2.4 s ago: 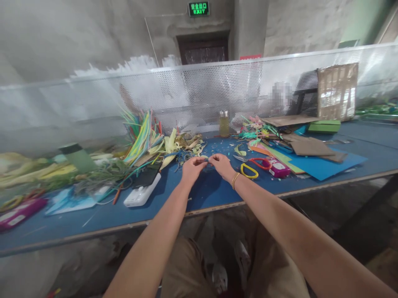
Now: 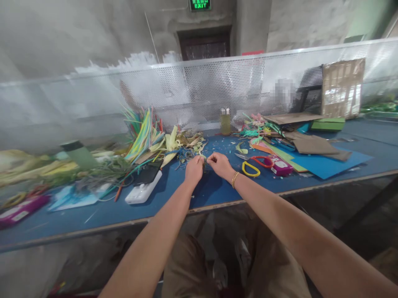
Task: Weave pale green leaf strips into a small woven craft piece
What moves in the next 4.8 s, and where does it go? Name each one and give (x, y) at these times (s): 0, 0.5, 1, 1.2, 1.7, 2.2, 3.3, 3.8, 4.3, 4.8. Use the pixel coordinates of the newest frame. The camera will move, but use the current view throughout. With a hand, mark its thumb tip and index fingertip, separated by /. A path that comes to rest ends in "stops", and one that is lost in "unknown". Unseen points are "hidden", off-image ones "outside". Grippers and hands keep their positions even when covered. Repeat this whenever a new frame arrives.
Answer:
pale green woven leaf piece: (205, 159) (206, 160) (207, 160) (206, 158) (204, 155) (204, 152) stops
left hand: (202, 158)/(202, 166) (204, 158)/(204, 170) (208, 159)/(209, 164) (207, 158)/(207, 160) (205, 156)/(205, 157) (208, 158)/(208, 158) stops
right hand: (209, 161)/(209, 163) (209, 161)/(209, 163) (208, 160)/(208, 160) (208, 160)/(206, 161) (211, 155)/(208, 159) (202, 151)/(204, 155) (206, 150)/(206, 155) (206, 151)/(208, 154) stops

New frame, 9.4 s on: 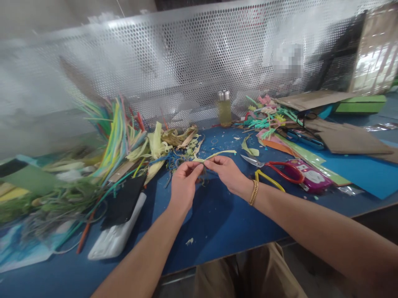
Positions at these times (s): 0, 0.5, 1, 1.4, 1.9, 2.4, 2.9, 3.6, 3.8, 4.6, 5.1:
pale green woven leaf piece: (203, 162) (203, 162) (203, 164) (202, 166) (198, 164) (205, 162) (196, 159) (191, 159) (193, 158) (194, 160) (195, 162)
red and yellow handled scissors: (269, 171) (269, 171) (269, 171) (269, 171) (269, 171) (269, 171) (269, 171) (262, 184) (259, 189) (238, 185) (237, 180)
left hand: (205, 166)/(201, 166) (203, 165)/(201, 169) (199, 168)/(199, 169) (196, 169)/(195, 173) (196, 166)/(195, 168) (205, 166)/(204, 166) (202, 165)/(199, 167) (200, 166)/(195, 165) (200, 166)/(195, 166) (202, 169)/(198, 168) (205, 172)/(200, 171)
right hand: (203, 162)/(206, 167) (207, 161)/(207, 166) (207, 163)/(208, 169) (209, 163)/(212, 169) (200, 167)/(201, 174) (204, 168)/(207, 174) (245, 168)/(252, 164) unknown

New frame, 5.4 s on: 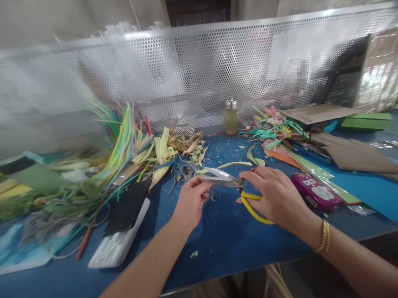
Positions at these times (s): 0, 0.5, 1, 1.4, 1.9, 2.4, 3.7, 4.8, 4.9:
red and yellow handled scissors: (245, 188) (244, 184) (244, 185) (245, 187) (246, 182) (246, 184) (240, 184) (254, 189) (252, 189)
left hand: (215, 183)/(208, 184) (216, 183)/(212, 182) (217, 183)/(212, 184) (218, 181)/(212, 182) (213, 177)/(206, 177) (208, 174)/(202, 174) (214, 182)/(203, 178) (211, 178)/(200, 177) (211, 178)/(199, 178)
right hand: (240, 200)/(241, 177) (236, 198)/(238, 175) (234, 199)/(237, 173) (238, 193)/(240, 181) (236, 194)/(241, 176) (234, 195)/(239, 177) (240, 188)/(238, 174) (252, 196)/(248, 177) (253, 194)/(245, 176)

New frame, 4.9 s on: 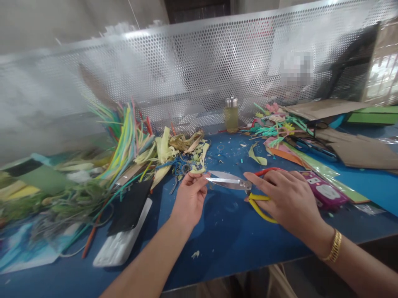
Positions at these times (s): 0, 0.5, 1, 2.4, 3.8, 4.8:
red and yellow handled scissors: (252, 189) (251, 187) (254, 189) (255, 187) (268, 192) (271, 190)
left hand: (211, 178)/(199, 178) (212, 179)/(200, 180) (212, 176)/(200, 177) (215, 179)/(209, 178) (212, 176)/(207, 172) (206, 172)/(202, 173)
right hand: (254, 194)/(246, 176) (257, 192)/(247, 175) (250, 195)/(249, 178) (256, 191)/(249, 176) (272, 194)/(259, 180) (229, 199)/(220, 189)

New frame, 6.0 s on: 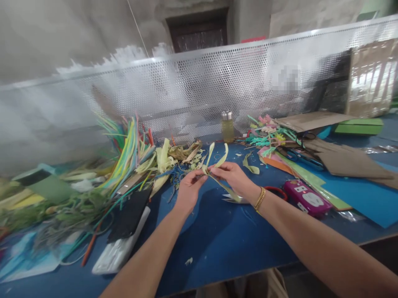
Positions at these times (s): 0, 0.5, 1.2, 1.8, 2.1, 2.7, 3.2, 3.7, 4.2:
pale green woven leaf piece: (207, 170) (206, 173) (207, 174) (205, 172) (205, 173) (200, 172) stops
right hand: (211, 171)/(210, 173) (209, 175)/(212, 173) (211, 173)/(214, 173) (213, 174)/(216, 171) (213, 175)/(209, 176) (213, 173)/(211, 173) (213, 175)/(213, 176) (213, 176)/(213, 180) (215, 176)/(215, 181)

